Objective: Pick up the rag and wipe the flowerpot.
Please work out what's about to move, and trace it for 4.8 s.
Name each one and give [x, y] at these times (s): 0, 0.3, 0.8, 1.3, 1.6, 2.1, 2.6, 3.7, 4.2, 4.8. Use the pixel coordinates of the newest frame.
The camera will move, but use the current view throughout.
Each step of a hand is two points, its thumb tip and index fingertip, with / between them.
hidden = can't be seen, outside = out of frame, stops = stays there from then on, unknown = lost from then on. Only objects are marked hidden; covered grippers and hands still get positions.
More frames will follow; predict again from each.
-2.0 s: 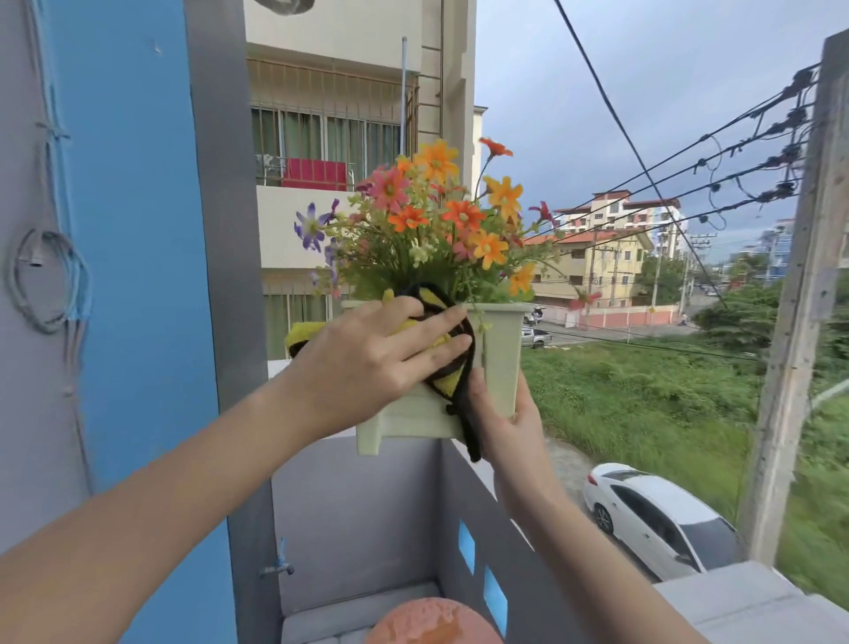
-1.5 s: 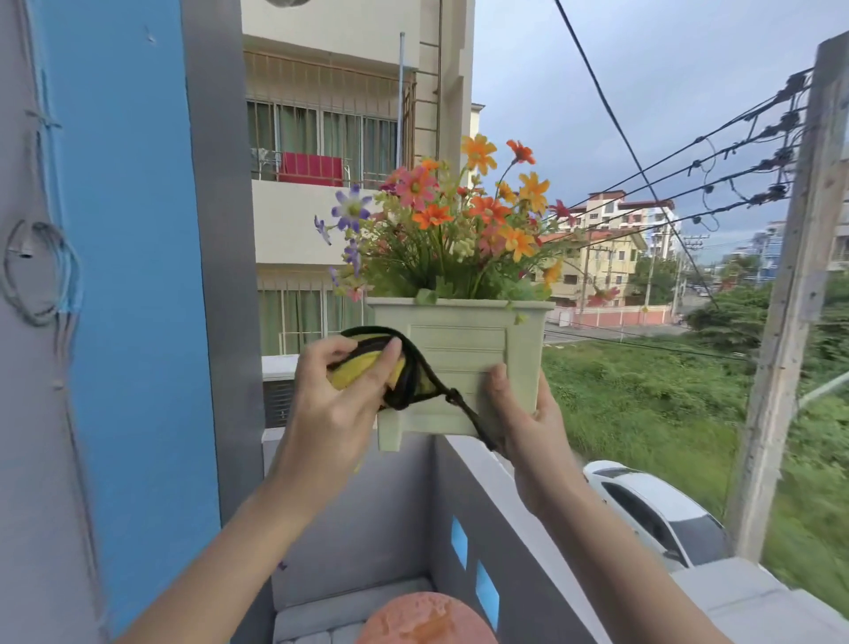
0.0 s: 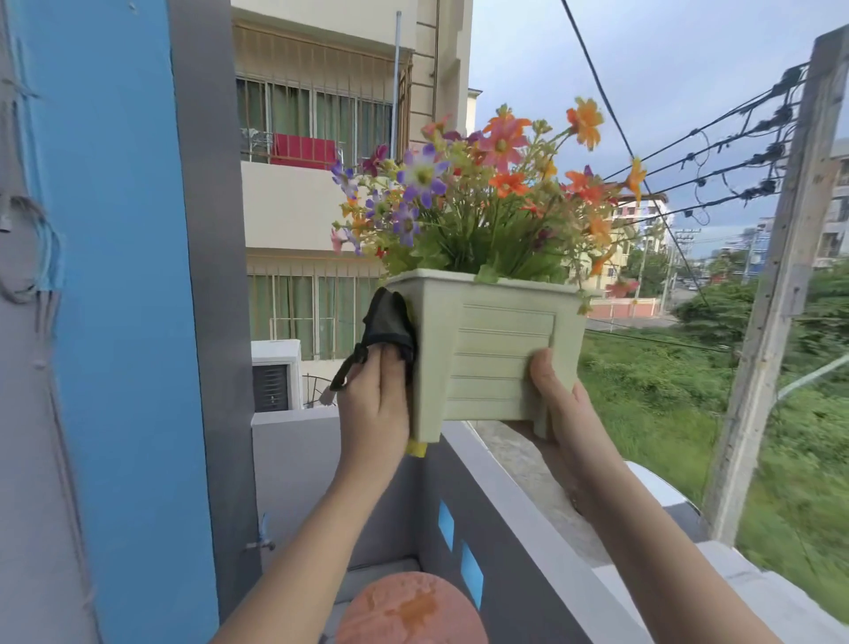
pale green flowerpot with colorful flowers: [488, 312] [479, 310] [471, 306] [415, 276] [432, 300] [443, 307] [463, 297] [487, 317] [475, 313] [480, 301]
yellow rag with black trim: [389, 332] [364, 336] [356, 407] [330, 369] [339, 360] [365, 361] [391, 372] [448, 300] [427, 303] [395, 422]
left hand: [387, 348]/[402, 373] [357, 338]/[373, 361] [401, 348]/[380, 371] [363, 320]/[349, 337] [381, 331]/[355, 369] [397, 381]/[381, 370] [398, 405]/[420, 382] [428, 295]/[468, 311] [394, 295]/[440, 301] [395, 410]/[402, 373]
right hand: [539, 356]/[514, 342] [537, 350]/[503, 348] [541, 341]/[500, 361] [514, 325]/[542, 320] [440, 347]/[475, 313] [461, 344]/[486, 322] [471, 339]/[496, 319] [462, 360]/[491, 324] [476, 362]/[487, 332] [511, 352]/[499, 330]

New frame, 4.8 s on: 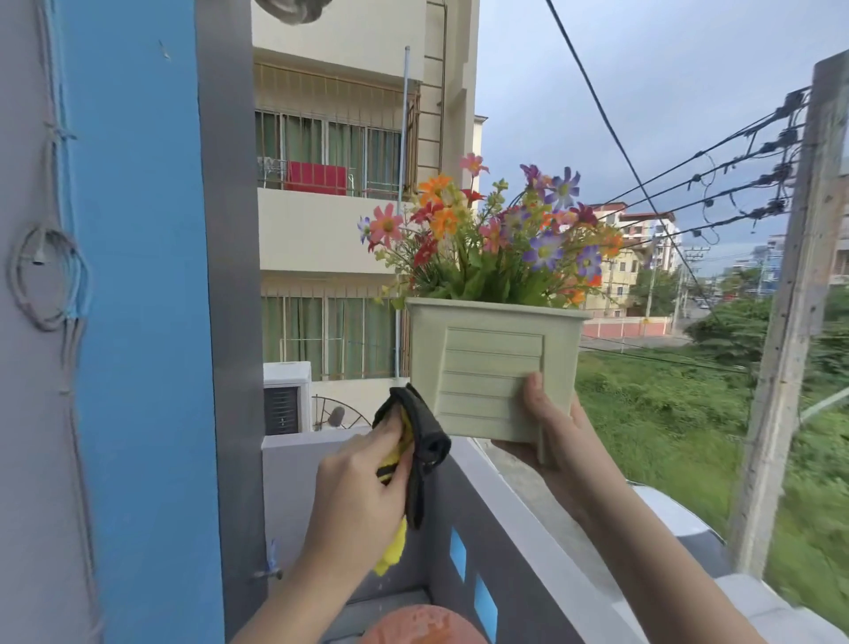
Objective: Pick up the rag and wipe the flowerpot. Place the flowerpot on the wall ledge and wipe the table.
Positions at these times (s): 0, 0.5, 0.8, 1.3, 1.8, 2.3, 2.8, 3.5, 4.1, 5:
pale green flowerpot with colorful flowers: [494, 329] [501, 341] [501, 339] [490, 345] [480, 349] [465, 345] [428, 322] [469, 367] [553, 467] [561, 522]
yellow rag with black trim: [411, 451] [429, 446] [406, 360] [384, 348] [405, 361] [363, 422] [339, 384] [370, 453] [464, 557] [464, 617]
left hand: [411, 440]/[418, 402] [428, 433]/[429, 407] [397, 361]/[417, 383] [373, 354]/[391, 360] [381, 369]/[401, 335] [378, 354]/[369, 357] [386, 367]/[352, 369] [355, 411]/[372, 441] [487, 524]/[468, 553] [465, 623]/[450, 610]
right hand: [526, 381]/[513, 358] [540, 389]/[509, 383] [562, 402]/[511, 386] [562, 416]/[506, 395] [538, 413]/[488, 395] [546, 406]/[496, 394] [516, 363]/[516, 344] [489, 407]/[514, 386] [571, 496]/[591, 490] [568, 549]/[581, 542]

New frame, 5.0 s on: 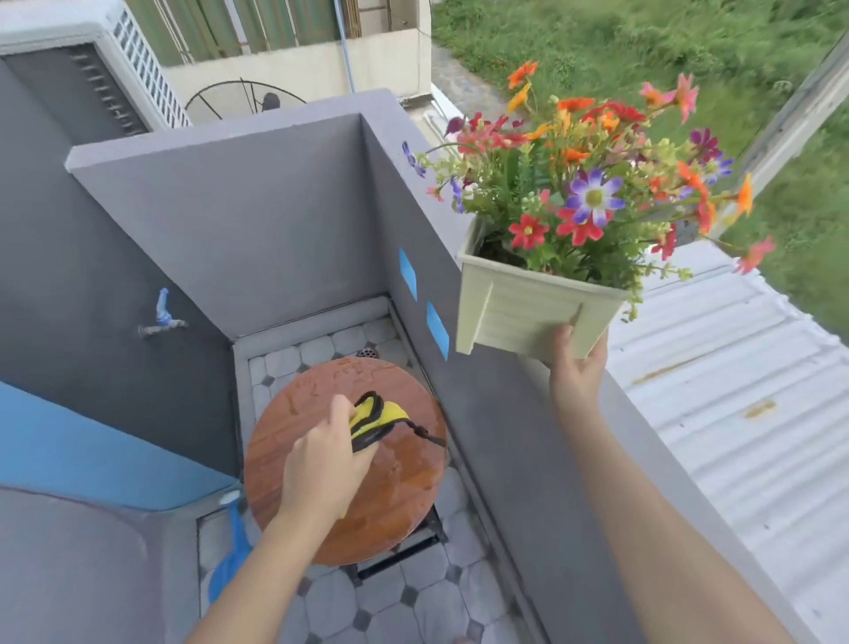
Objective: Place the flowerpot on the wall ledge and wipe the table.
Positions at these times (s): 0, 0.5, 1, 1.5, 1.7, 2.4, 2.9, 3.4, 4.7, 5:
pale green flowerpot with colorful flowers: [550, 266] [548, 285] [545, 288] [542, 295] stops
yellow rag with black trim: [374, 421] [366, 432] [389, 501] [377, 501] [370, 494] [415, 448] [389, 407] [390, 412] [285, 489] [293, 516]
left hand: [377, 426]/[351, 418] [353, 422]/[337, 420] [411, 436]/[385, 454] [367, 469]/[358, 440] [381, 535]/[403, 502] [442, 471]/[450, 433] [421, 413]/[402, 379] [423, 408]/[413, 372] [306, 456]/[263, 450] [310, 478]/[268, 473]
right hand: [556, 315]/[579, 293] [552, 330]/[574, 319] [558, 330]/[582, 323] [552, 329]/[556, 336] stops

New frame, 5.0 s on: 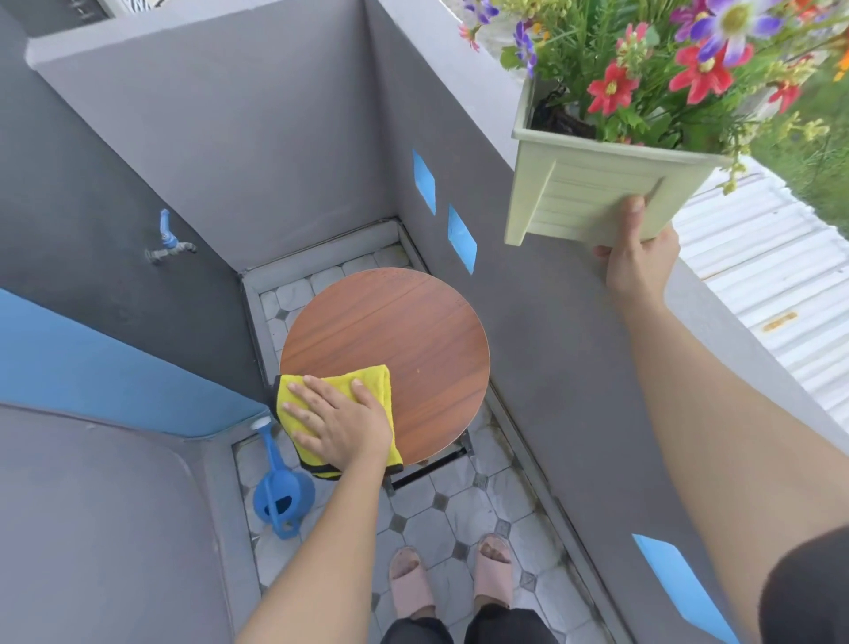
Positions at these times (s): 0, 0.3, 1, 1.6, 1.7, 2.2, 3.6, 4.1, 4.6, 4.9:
yellow rag with black trim: [338, 417] [336, 416] [375, 440] [482, 408] [451, 401] [426, 401] [329, 411] [440, 393] [453, 377] [449, 333]
left hand: [352, 380]/[307, 378] [383, 426]/[374, 380] [402, 490]/[422, 413] [462, 378]/[472, 373] [435, 383]/[436, 361] [477, 382]/[446, 357] [347, 383]/[321, 353] [484, 375]/[473, 335] [496, 353]/[487, 316] [485, 309]/[473, 278]

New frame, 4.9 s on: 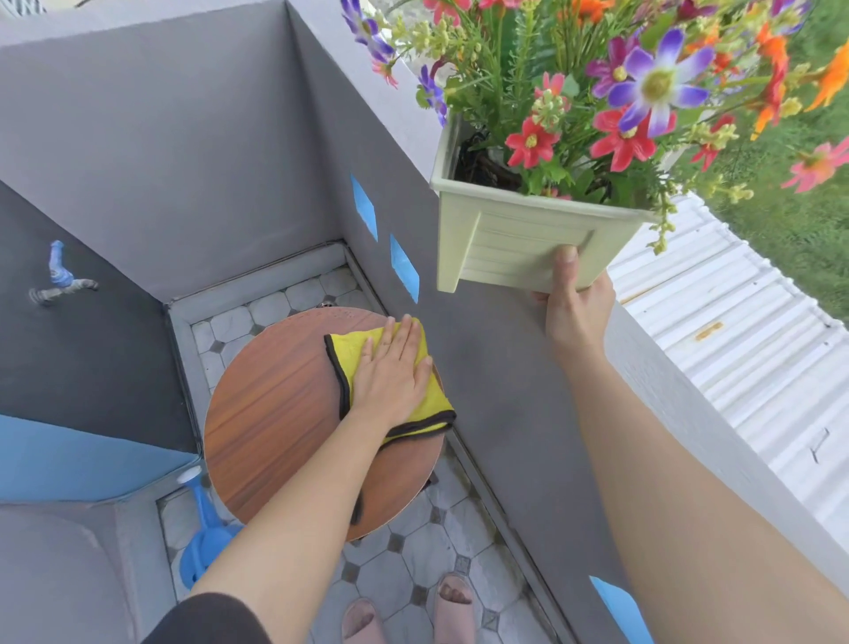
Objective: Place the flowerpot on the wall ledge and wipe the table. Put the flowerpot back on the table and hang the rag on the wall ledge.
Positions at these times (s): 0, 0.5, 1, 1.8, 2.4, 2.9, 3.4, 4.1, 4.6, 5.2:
pale green flowerpot with colorful flowers: [547, 197] [550, 196] [552, 192] [526, 185] [307, 390] [319, 416] [308, 426] [235, 517] stops
yellow rag with black trim: [387, 381] [301, 353] [248, 430] [233, 507] [225, 513] [229, 507] [232, 506] [151, 604] outside hidden
left hand: [425, 354]/[412, 319] [326, 318]/[300, 296] [243, 375]/[204, 364] [213, 452]/[221, 480] [216, 453]/[200, 496] [215, 457]/[224, 472] [216, 458]/[226, 470] [127, 534]/[140, 560] unknown
right hand: [566, 243]/[555, 243] [567, 245]/[554, 245] [563, 242]/[557, 246] [550, 233]/[539, 230] [357, 413]/[366, 389] [361, 444]/[368, 399] [360, 436]/[371, 443] [266, 605]/[277, 572] outside unknown

